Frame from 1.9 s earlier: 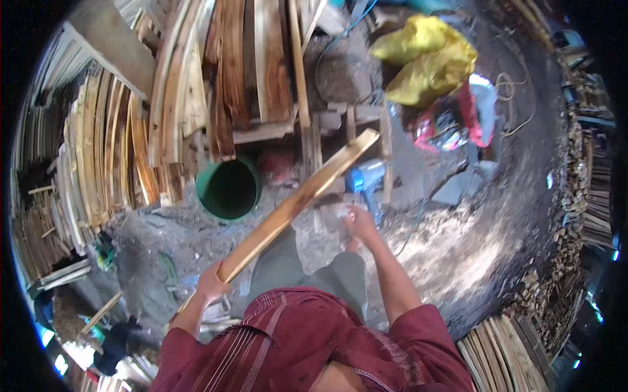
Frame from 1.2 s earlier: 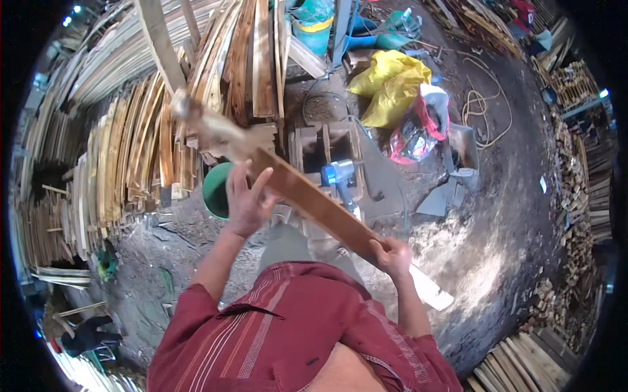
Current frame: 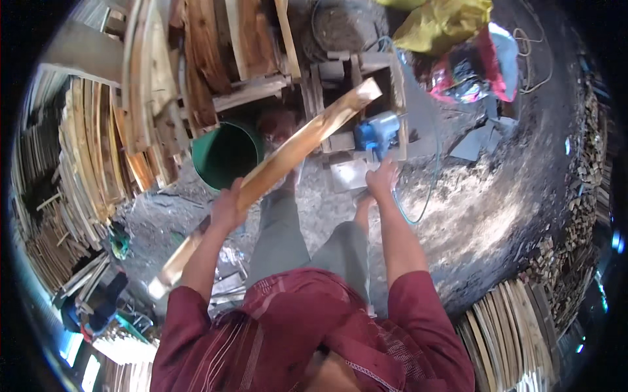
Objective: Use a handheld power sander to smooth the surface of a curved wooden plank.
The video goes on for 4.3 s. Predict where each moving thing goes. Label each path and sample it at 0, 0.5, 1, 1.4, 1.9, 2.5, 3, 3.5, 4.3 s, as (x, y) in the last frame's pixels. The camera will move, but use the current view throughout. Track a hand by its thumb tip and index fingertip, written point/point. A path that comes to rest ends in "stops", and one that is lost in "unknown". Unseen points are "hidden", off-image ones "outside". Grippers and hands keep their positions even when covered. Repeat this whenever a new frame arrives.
honey-brown wooden plank with a dark knot: (267, 172) (271, 158) (276, 159) (276, 159) (274, 156) (276, 155) (286, 171) (321, 212) (339, 310)
blue and silver pneumatic power tool: (379, 135) (379, 127) (406, 119) (406, 110) (408, 113) (410, 93) (384, 131) stops
left hand: (244, 210)/(240, 179) (240, 196)/(239, 162) (242, 200)/(242, 163) (241, 198)/(241, 161) (241, 196)/(241, 162) (241, 193)/(240, 158) (249, 226)/(253, 194) (302, 284)/(307, 250) (358, 336)/(340, 334)
right hand: (372, 171)/(390, 153) (381, 155)/(402, 132) (389, 133)/(389, 138) (391, 123)/(391, 128) (390, 131)/(393, 134) (398, 112)/(397, 115) (376, 156)/(389, 149) (345, 200)/(326, 198) (315, 309)/(314, 299)

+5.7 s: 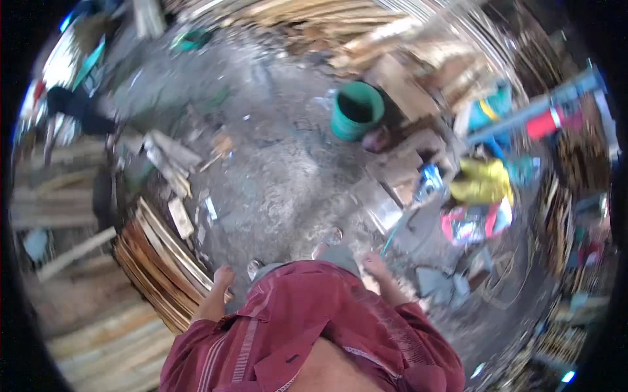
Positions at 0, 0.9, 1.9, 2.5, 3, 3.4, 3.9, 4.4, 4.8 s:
blue and silver pneumatic power tool: (427, 184) (427, 184) (427, 184) (427, 184) (427, 184) (429, 187) (454, 181) (442, 176) (449, 174)
pale wooden plank with reddish patches: (459, 95) (459, 95) (451, 87) (459, 105) (432, 157) (420, 156) (418, 154) stops
left hand: (236, 270)/(231, 268) (320, 127)/(320, 125) (441, 83)/(440, 96) (395, 111)/(400, 92) (380, 123)/(392, 117) (385, 130)/(395, 125) stops
right hand: (360, 261)/(363, 264) (450, 131)/(451, 134) (407, 112)/(405, 114) (457, 178)/(449, 179) (465, 179)/(459, 178) (416, 197)/(434, 200) (439, 179)/(438, 182) (427, 173)/(428, 175) (433, 172)/(432, 173)

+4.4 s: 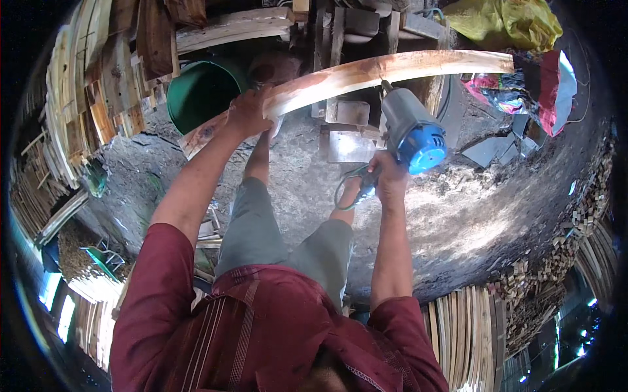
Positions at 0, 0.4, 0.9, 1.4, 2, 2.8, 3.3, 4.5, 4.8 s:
blue and silver pneumatic power tool: (409, 134) (421, 127) (412, 115) (421, 129) (376, 152) (445, 123) (443, 114) (458, 108) (460, 107)
pale wooden plank with reddish patches: (339, 79) (337, 81) (341, 83) (336, 79) (338, 85) (268, 110) stops
left hand: (268, 122)/(269, 84) (268, 120)/(271, 84) (272, 128)/(279, 88) (266, 116)/(265, 82) (239, 134)/(237, 104) (159, 183)/(154, 156) (160, 183)/(155, 158) (161, 182)/(157, 156) (163, 180)/(159, 154)
right hand: (377, 154)/(380, 157) (385, 146)/(385, 150) (379, 131)/(379, 137) (388, 158)/(390, 155) (358, 174)/(366, 168) (418, 130)/(416, 136) (417, 121)/(416, 128) (433, 114)/(430, 125) (439, 117)/(436, 126)

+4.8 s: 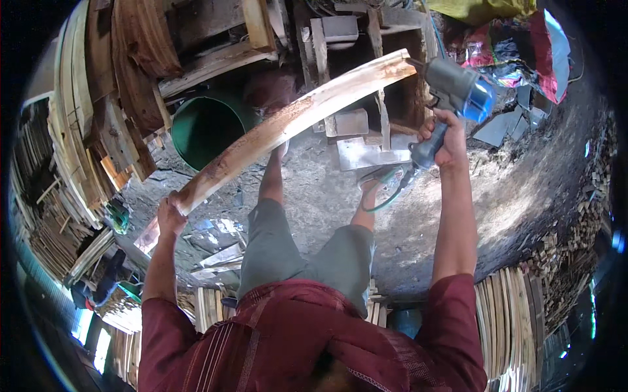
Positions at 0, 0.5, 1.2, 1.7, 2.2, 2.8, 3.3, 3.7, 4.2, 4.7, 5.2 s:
blue and silver pneumatic power tool: (455, 93) (456, 84) (409, 120) (409, 137) (409, 137) (408, 119) (456, 114) (454, 104) (453, 108) (458, 93) (458, 97)
pale wooden plank with reddish patches: (270, 132) (272, 129) (284, 142) (207, 255) (128, 127) (264, 142) (254, 134) (251, 139) (254, 136) (256, 138) (257, 141)
left hand: (183, 216)/(174, 192) (184, 217)/(173, 191) (215, 244)/(209, 218) (144, 249)/(118, 256) (226, 208)/(110, 179) (220, 189)/(214, 162) (207, 179)/(200, 155) (206, 180)/(200, 157) (205, 184)/(198, 154) (210, 187)/(203, 159) (212, 192)/(205, 162)
right hand: (436, 108)/(435, 118) (445, 95)/(443, 103) (407, 146)/(424, 134) (349, 255)/(363, 226) (260, 235)/(258, 210) (406, 150)/(428, 129) (429, 128)/(427, 135) (431, 116)/(430, 124) (430, 117)/(428, 121) (430, 103)/(429, 114) (430, 108)/(430, 117)

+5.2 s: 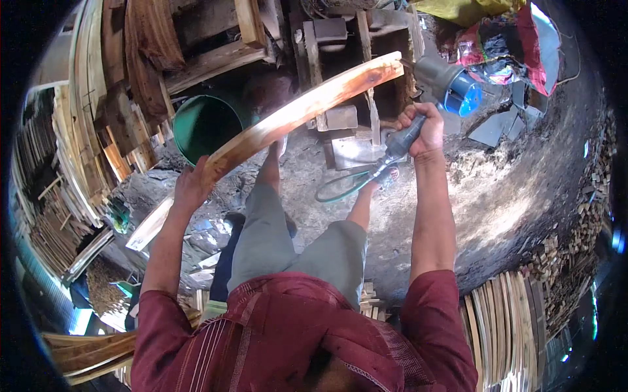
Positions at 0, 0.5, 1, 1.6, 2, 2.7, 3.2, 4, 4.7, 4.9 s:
blue and silver pneumatic power tool: (444, 90) (412, 98) (397, 119) stops
pale wooden plank with reddish patches: (255, 137) (265, 133) (356, 147) (446, 209) (444, 263) (358, 283) (340, 319) (304, 334) hidden hidden
left hand: (210, 185)/(205, 155) (215, 186)/(210, 159) (252, 239)/(267, 196) (364, 270)/(369, 230) (369, 283)/(377, 269) (344, 311)/(324, 301) (385, 322)/(384, 319) (362, 289)/(359, 282) (335, 264)/(325, 252) (314, 255)/(304, 241)
right hand: (418, 102)/(418, 111) (408, 126)/(424, 116) (375, 181)/(379, 161) (455, 237)/(439, 227) (483, 275)/(478, 257) (384, 296)/(381, 283) (374, 279)/(366, 269) (409, 263)/(408, 250) (441, 212)/(441, 208) (438, 210)/(438, 204)

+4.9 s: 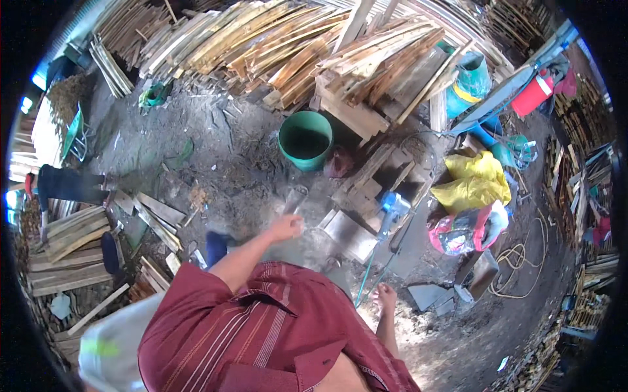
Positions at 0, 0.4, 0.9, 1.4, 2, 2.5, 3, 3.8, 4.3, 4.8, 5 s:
blue and silver pneumatic power tool: (394, 208) (394, 208) (394, 208) (394, 208) (394, 208) (394, 208) (394, 208) (399, 205) (391, 200) (388, 193) (388, 188)
tan wooden plank with pale edges: (371, 46) (371, 46) (368, 43) (376, 70) (424, 89) (405, 104) (386, 174) (377, 172) stops
left hand: (303, 227)/(302, 218) (322, 91)/(320, 94) (324, 66)/(328, 69) (313, 152)/(317, 155) (405, 172)/(409, 134) (340, 157)/(353, 129) (327, 171)/(334, 165) (341, 170)/(342, 157) (341, 173)/(345, 158) stops
right hand: (380, 284)/(380, 283) (355, 228)/(361, 229) (333, 151)/(344, 149) (362, 90)/(359, 99) (384, 199)/(388, 201) (367, 237)/(370, 237) (369, 233)/(373, 239) (386, 224)/(400, 226) (368, 210)/(369, 213) (366, 205)/(370, 207) (368, 200)/(372, 201)

